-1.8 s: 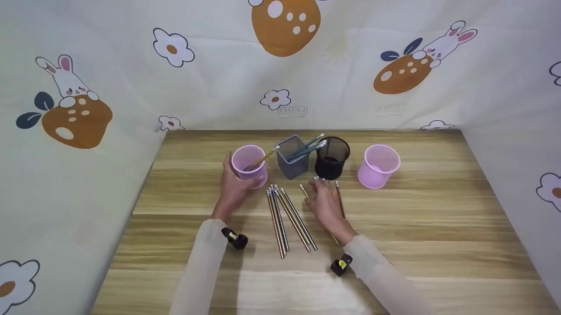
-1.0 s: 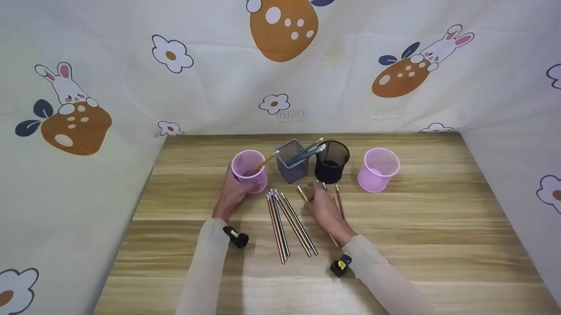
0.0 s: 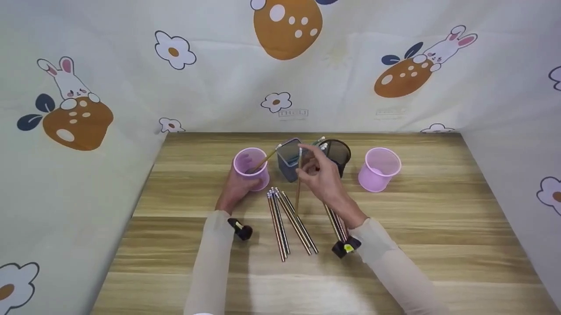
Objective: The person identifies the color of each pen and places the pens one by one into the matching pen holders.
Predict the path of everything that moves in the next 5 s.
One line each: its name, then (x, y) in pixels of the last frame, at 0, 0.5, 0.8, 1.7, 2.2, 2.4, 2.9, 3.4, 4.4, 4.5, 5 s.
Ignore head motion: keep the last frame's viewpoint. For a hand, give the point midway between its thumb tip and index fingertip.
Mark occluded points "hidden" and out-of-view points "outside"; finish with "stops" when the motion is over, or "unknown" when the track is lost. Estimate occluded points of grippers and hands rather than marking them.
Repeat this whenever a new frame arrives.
yellow pencil: (298, 182) (282, 158) (276, 156) (264, 163) stops
yellow pencil: hidden hidden hidden hidden hidden hidden hidden (281, 224) (281, 217) (283, 215) (284, 199)
right hand: (295, 161) (295, 140) (294, 142) (274, 159) (277, 161) (278, 174) (272, 205) (274, 215) (275, 212) (276, 208) (280, 194)

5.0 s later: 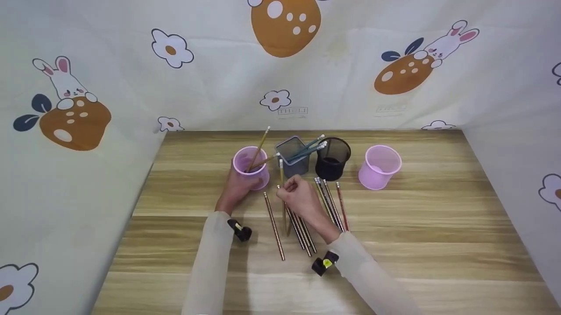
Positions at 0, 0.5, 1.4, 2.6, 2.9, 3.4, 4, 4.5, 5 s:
yellow pencil: (284, 198) (280, 191) (284, 153) (262, 151) stops
right hand: (279, 193) (281, 171) (298, 143) (265, 167) (264, 168) (280, 172) (286, 197) (291, 198) (292, 197)

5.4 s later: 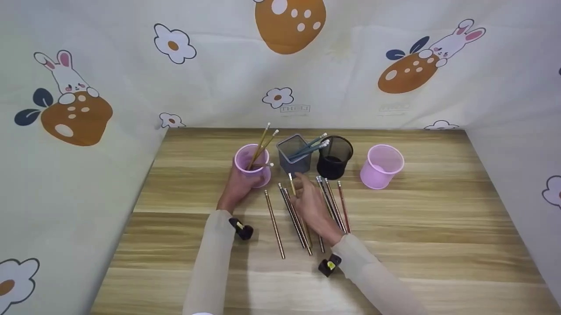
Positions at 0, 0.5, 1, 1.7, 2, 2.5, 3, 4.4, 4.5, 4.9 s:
yellow pencil: (301, 210) (299, 196) (294, 170) (282, 144) (274, 150) (268, 154) (264, 162) stops
right hand: (291, 188) (293, 173) (294, 148) (297, 128) (286, 137) (275, 149) (271, 158) (310, 184) (312, 187) (318, 192)

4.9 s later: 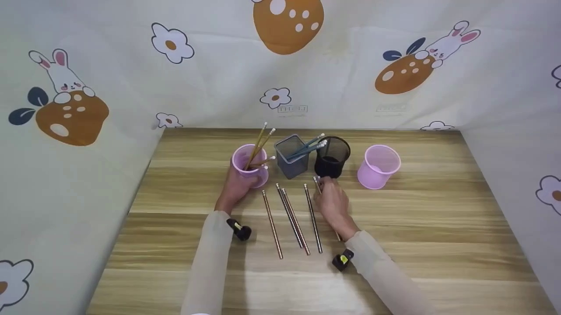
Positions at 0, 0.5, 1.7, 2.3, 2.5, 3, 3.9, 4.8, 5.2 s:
yellow pencil: (327, 209) (326, 211) (318, 207) (304, 177) (298, 168) (289, 140) (268, 151) (261, 161) (261, 161)
right hand: (316, 192) (318, 191) (310, 181) (303, 152) (301, 141) (308, 118) (278, 146) (270, 156) (275, 153)

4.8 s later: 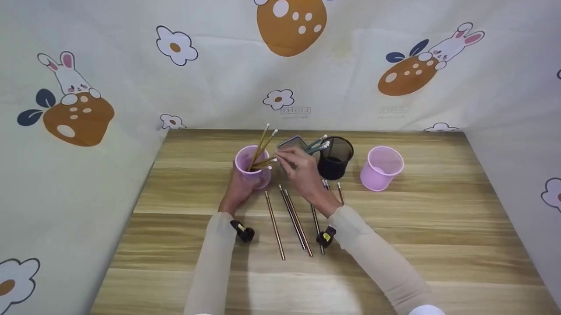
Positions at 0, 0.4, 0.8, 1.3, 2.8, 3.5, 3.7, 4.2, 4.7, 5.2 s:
red striped pencil: (275, 226) (275, 226) (275, 226) (275, 226) (270, 227) (281, 222) (291, 213) (335, 176) (357, 137) (366, 143)
left hand: (254, 168) (254, 167) (251, 172) (236, 183) (260, 200) (279, 194) (292, 183) (324, 145) (337, 113) (348, 125)
right hand: (272, 158) (277, 155) (298, 154) (333, 152) (384, 168) (377, 169) stops

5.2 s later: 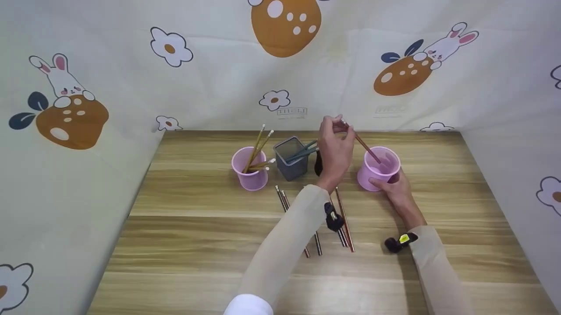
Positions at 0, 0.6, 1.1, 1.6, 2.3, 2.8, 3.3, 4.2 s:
red striped pencil: (362, 144) (369, 157) stops
red striped pencil: (295, 222) (295, 222) (295, 222) (295, 222) (295, 222) (295, 222) (296, 224) (309, 211)
left hand: (344, 125) (356, 146) (358, 153) (354, 152) (326, 177) (290, 196) (284, 203) (294, 185)

